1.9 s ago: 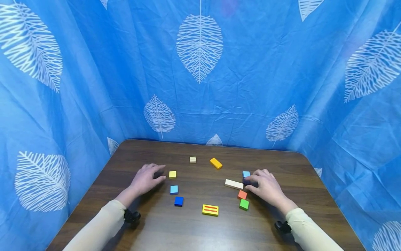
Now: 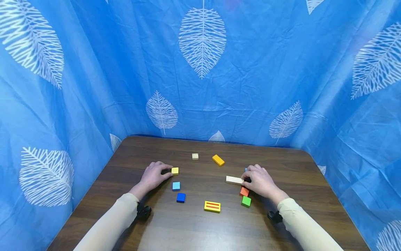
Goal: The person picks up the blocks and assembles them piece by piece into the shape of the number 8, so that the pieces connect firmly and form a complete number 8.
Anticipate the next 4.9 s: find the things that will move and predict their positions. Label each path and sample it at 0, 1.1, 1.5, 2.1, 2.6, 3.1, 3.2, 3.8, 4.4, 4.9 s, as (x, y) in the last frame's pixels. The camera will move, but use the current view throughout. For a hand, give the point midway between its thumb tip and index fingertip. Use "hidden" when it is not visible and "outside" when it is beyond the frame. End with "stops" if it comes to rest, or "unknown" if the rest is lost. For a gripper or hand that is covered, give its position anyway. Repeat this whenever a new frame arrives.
long plain wooden block: (235, 180) (216, 180) stops
yellow square block: (175, 171) (175, 170) (175, 170) (184, 170) (197, 170) (202, 172) stops
left hand: (173, 171) (173, 172) (173, 172) (183, 171) (196, 171) (202, 172) stops
right hand: (243, 184) (224, 183) stops

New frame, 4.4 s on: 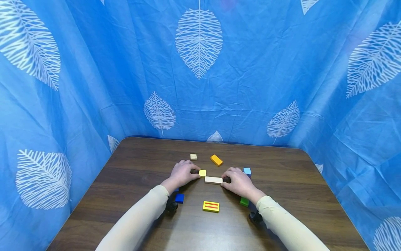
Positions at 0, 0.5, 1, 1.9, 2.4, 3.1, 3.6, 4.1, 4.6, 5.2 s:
light blue square block: (177, 190) (177, 190) (177, 190) (177, 190) (177, 190) (177, 190) (177, 190) (175, 186) (183, 182) (197, 184)
left hand: (201, 174) (201, 174) (201, 174) (201, 174) (189, 168) (175, 182) (173, 187) (173, 188) (182, 183) (196, 185)

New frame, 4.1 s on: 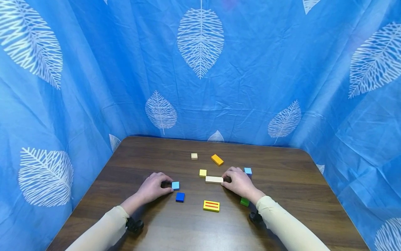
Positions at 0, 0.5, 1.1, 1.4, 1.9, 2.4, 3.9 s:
light blue square block: (175, 185) (184, 181) (198, 183) (198, 184) (200, 185) stops
left hand: (173, 187) (182, 182) (197, 184) (197, 186) (198, 187) stops

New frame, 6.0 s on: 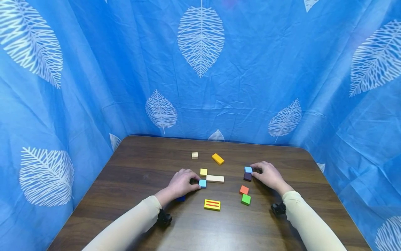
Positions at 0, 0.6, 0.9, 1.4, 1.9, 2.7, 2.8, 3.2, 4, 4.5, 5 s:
light blue square block: (248, 169) (248, 169) (248, 169) (239, 168) (230, 171) (227, 173) stops
right hand: (253, 170) (253, 171) (253, 170) (244, 169) (234, 173) (231, 174) stops

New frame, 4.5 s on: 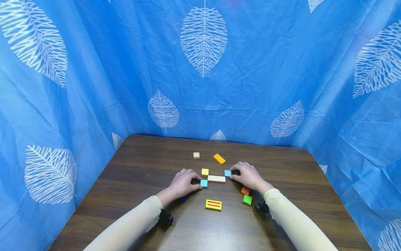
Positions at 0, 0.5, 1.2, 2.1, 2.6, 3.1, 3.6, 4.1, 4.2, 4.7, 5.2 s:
green square block: (247, 200) (247, 200) (247, 200) (247, 200) (247, 200) (248, 200) (245, 195) (232, 188) stops
right hand: (231, 176) (231, 176) (231, 176) (246, 180) (252, 202) (252, 204) (250, 199) (237, 190) stops

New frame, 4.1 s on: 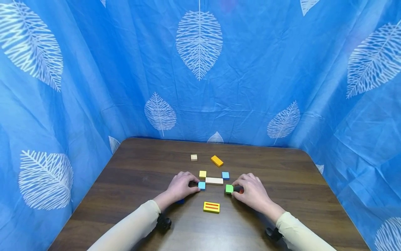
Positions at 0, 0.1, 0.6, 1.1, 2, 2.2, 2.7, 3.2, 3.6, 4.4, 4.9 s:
right hand: (234, 192) (232, 192) (231, 192) (231, 191) (231, 190) (231, 190) (232, 189) (243, 186) (247, 193) (247, 195) (248, 196)

